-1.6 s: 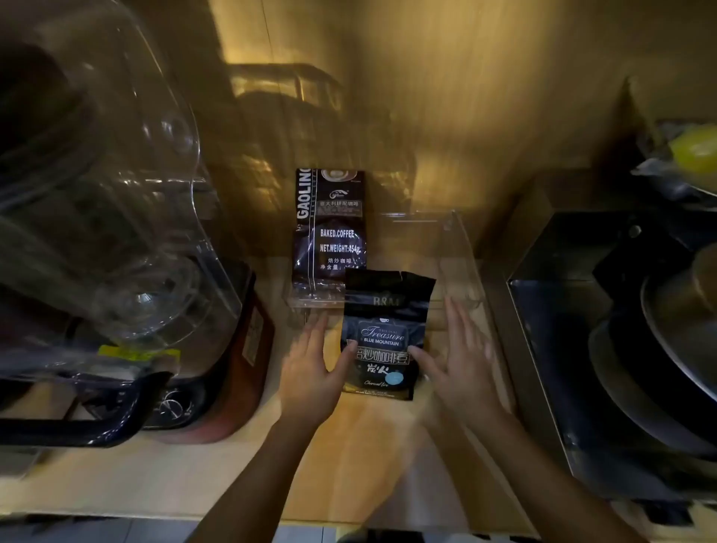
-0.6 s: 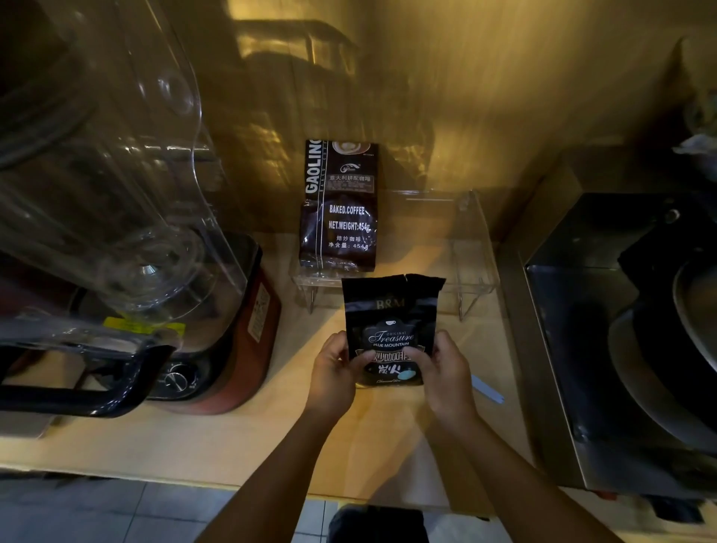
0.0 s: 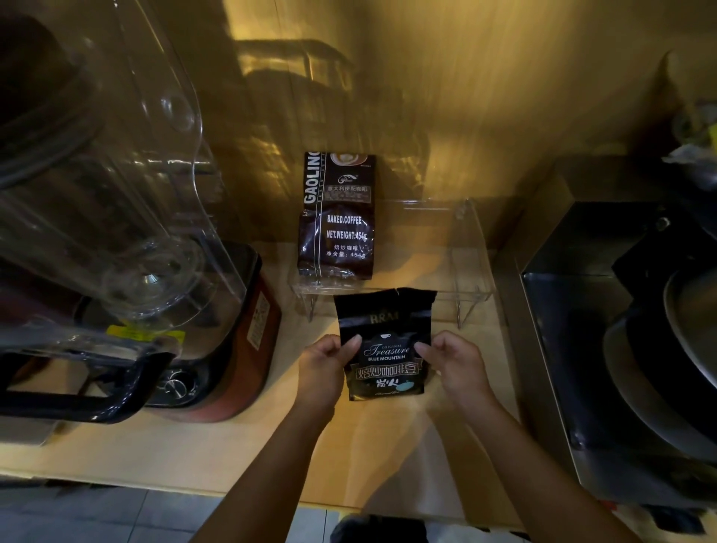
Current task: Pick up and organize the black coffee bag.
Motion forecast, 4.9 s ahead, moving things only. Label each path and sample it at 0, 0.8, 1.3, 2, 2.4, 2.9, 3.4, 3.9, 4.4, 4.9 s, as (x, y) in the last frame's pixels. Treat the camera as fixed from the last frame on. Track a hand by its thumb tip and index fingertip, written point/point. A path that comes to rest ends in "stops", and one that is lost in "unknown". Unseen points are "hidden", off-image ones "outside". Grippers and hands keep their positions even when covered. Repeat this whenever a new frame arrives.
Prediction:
black coffee bag: (385, 344) (386, 350) (382, 353) (387, 370) (387, 387) (386, 380) (388, 378) (384, 377) (387, 375) (384, 382)
left hand: (358, 340)/(353, 356) (365, 342)/(365, 346) (366, 357)/(339, 344) (378, 359)/(383, 353) (380, 388)/(382, 364) (367, 369)/(370, 357) (374, 370)/(379, 365) (358, 350)/(362, 365) (359, 356)/(355, 345) (359, 365)/(360, 354)
right hand: (416, 346)/(432, 357) (406, 341)/(413, 349) (401, 360)/(406, 329) (395, 359)/(394, 347) (394, 387)/(393, 357) (407, 364)/(403, 359) (402, 366)/(398, 359) (410, 354)/(398, 353) (421, 355)/(420, 368) (428, 362)/(435, 362)

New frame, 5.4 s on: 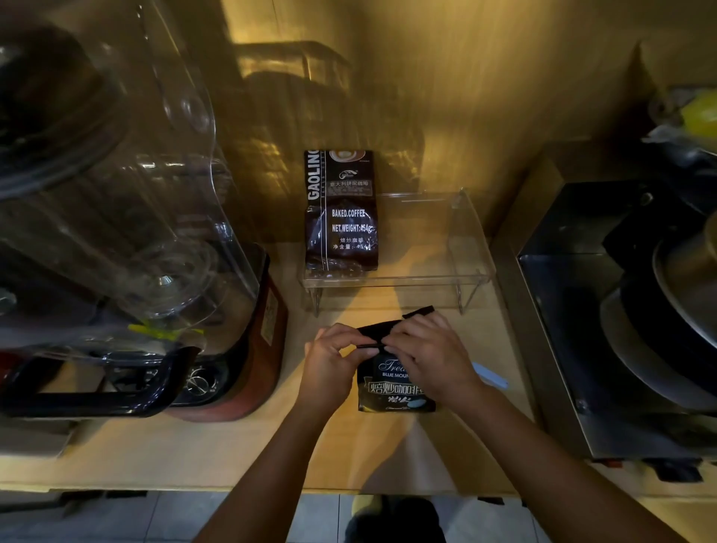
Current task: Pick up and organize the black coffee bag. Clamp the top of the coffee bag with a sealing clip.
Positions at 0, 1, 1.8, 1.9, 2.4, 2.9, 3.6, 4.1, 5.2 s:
black coffee bag: (394, 369) (403, 369) (414, 370) (419, 370) (406, 363) (404, 365) (411, 377) stops
light blue sealing clip: (485, 374) hidden hidden hidden hidden hidden hidden hidden (471, 342)
left hand: (377, 346)/(379, 341) (381, 333)/(387, 338) (409, 338)/(406, 342) (415, 339)/(416, 341) (371, 326)/(368, 335) (371, 325)/(364, 334) (420, 341)/(399, 349) (415, 343)/(420, 339) (407, 340)/(426, 340)
right hand: (394, 346)/(388, 340) (434, 324)/(447, 342) (429, 330)/(431, 341) (433, 328)/(436, 340) (436, 322)/(438, 333) (436, 329)/(454, 338) (436, 335)/(449, 343) (443, 338)/(460, 346) (483, 364)/(481, 364)

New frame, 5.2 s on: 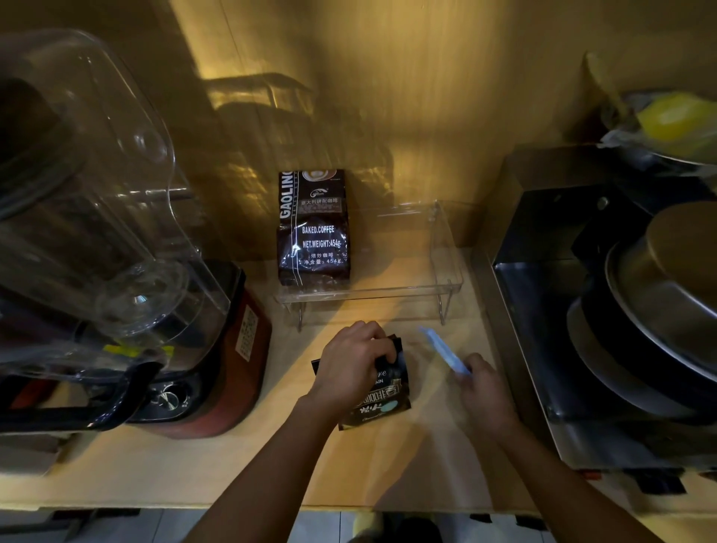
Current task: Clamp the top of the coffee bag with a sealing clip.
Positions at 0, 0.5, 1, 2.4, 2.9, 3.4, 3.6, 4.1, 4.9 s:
black coffee bag: (381, 387) (382, 386) (374, 388) (367, 379) stops
light blue sealing clip: (447, 353) (428, 358) (415, 359) (436, 343) (431, 349) (421, 346) (419, 344) (406, 342) (393, 343)
left hand: (373, 352)/(392, 351) (399, 344)/(397, 333) (387, 342)/(395, 346) (378, 342)/(388, 341) (378, 337)/(386, 336) (375, 336)/(380, 341) (375, 335)/(379, 339) (373, 330)/(368, 340) (379, 339)/(375, 339)
right hand: (460, 374)/(457, 374) (437, 370)/(444, 368) (432, 371)/(427, 359) (447, 358)/(449, 361) (439, 361)/(432, 328) (434, 351)/(433, 341) (432, 347)/(431, 336) (423, 345)/(420, 332) (393, 348)/(392, 330)

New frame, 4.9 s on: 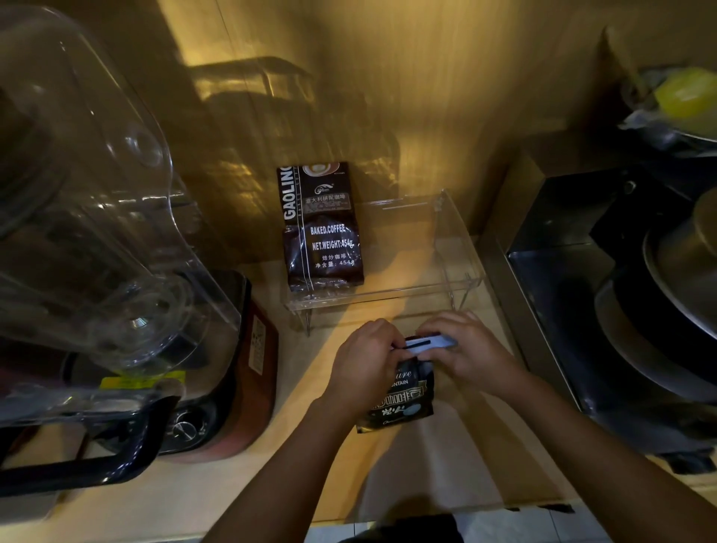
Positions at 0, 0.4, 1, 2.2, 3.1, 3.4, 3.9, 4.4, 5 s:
black coffee bag: (401, 391) (398, 392) (400, 392) (384, 391) (399, 387) stops
light blue sealing clip: (419, 345) (410, 352) (399, 355) (386, 354) (396, 350) (399, 354) (396, 354) (400, 354) (401, 351)
left hand: (407, 343)/(401, 343) (400, 341)/(401, 347) (396, 345)/(395, 348) (381, 341)/(380, 344) (397, 350)/(394, 337) (396, 358)/(395, 349) (384, 356)/(380, 346) (390, 359)/(390, 349) (382, 346)/(376, 339)
right hand: (420, 351)/(416, 331) (424, 357)/(424, 339) (405, 356)/(404, 345) (397, 353)/(397, 343) (415, 351)/(416, 340) (411, 351)/(403, 340) (417, 351)/(411, 337) (416, 366)/(412, 355) (423, 348)/(427, 339)

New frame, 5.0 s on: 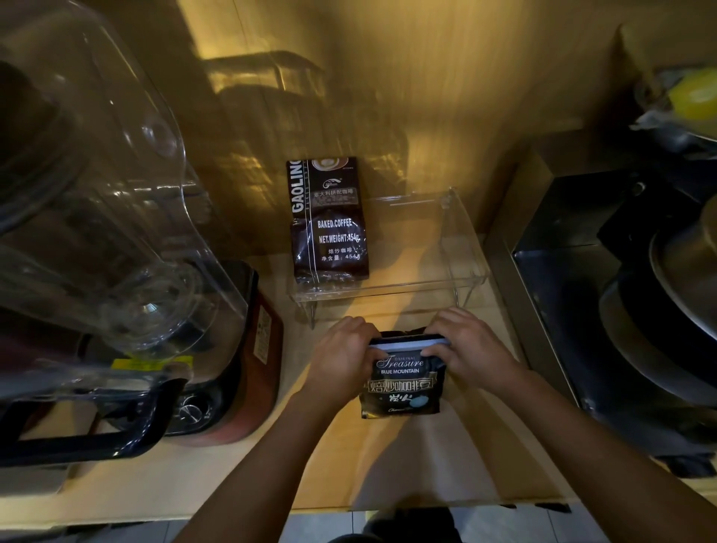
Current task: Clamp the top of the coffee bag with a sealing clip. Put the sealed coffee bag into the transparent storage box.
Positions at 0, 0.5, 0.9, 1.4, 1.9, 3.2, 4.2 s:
left hand: (384, 340)/(379, 332) (376, 347)/(368, 336) (362, 345)/(355, 338) (365, 349)/(360, 346) (361, 347)/(357, 341) (381, 363)/(366, 319) (396, 420)/(383, 364)
right hand: (425, 344)/(430, 334) (400, 350)/(404, 338) (392, 351)/(396, 334) (383, 354)/(383, 348) (381, 350)/(383, 341) (373, 342)/(375, 326) (412, 413)/(418, 352)

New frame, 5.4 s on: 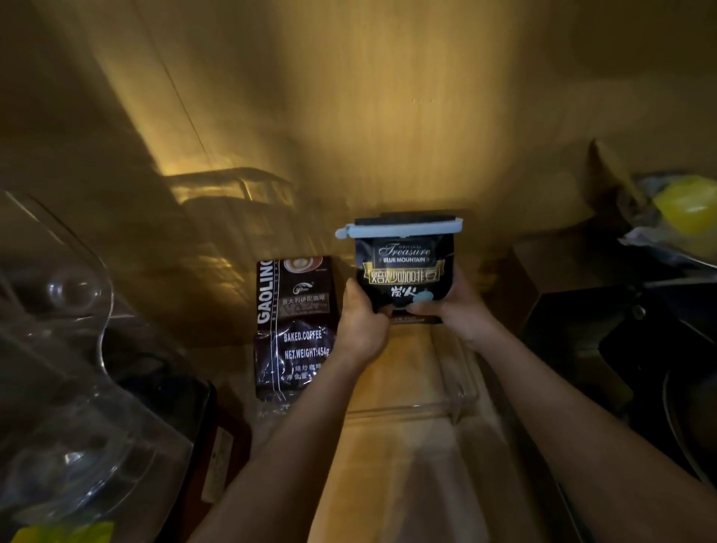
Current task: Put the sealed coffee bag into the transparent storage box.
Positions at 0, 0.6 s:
black coffee bag: (404, 266) (391, 271)
light blue sealing clip: (400, 228) (386, 238)
left hand: (389, 307)/(372, 281) (400, 274)/(349, 272)

